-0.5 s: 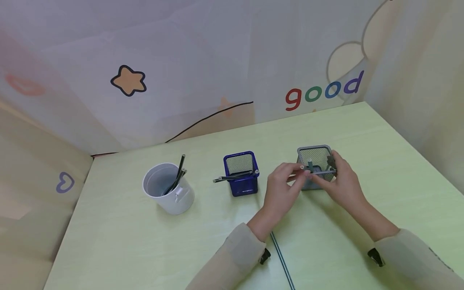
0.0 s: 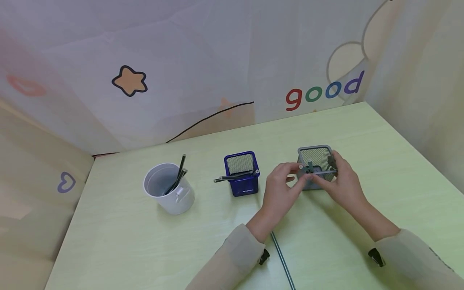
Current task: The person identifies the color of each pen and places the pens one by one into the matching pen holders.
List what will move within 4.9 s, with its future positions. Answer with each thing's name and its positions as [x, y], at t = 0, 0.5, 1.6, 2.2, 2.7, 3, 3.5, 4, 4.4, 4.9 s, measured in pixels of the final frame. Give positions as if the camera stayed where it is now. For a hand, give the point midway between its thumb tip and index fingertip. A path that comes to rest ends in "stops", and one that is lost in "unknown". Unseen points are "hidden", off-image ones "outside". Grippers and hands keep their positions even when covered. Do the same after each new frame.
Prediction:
left hand: [303, 169] [298, 174] [274, 193] [269, 204] [270, 215] [272, 219] [270, 221] [269, 223] stops

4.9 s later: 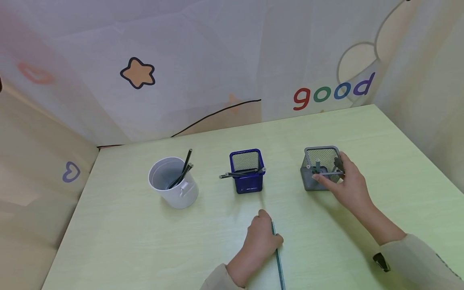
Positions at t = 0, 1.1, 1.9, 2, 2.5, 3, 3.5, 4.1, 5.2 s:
green pencil: [278, 257] [281, 249] [281, 245] [281, 244] [283, 234] [281, 214] [280, 201] [275, 184] [294, 175]
left hand: [274, 225] [278, 212] [281, 209] [281, 208] [280, 205] [273, 196] [268, 191] [264, 182] [283, 176]

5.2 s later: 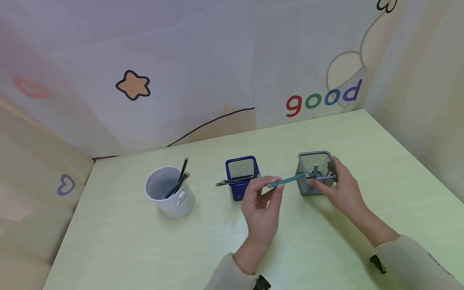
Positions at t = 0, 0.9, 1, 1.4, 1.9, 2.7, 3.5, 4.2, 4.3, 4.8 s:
green pencil: [289, 180] [301, 176] [303, 175] [306, 174] stops
left hand: [278, 180] [292, 176] [295, 174] [298, 172] [300, 172] [302, 171] [299, 173] [296, 173] [295, 173] [294, 180]

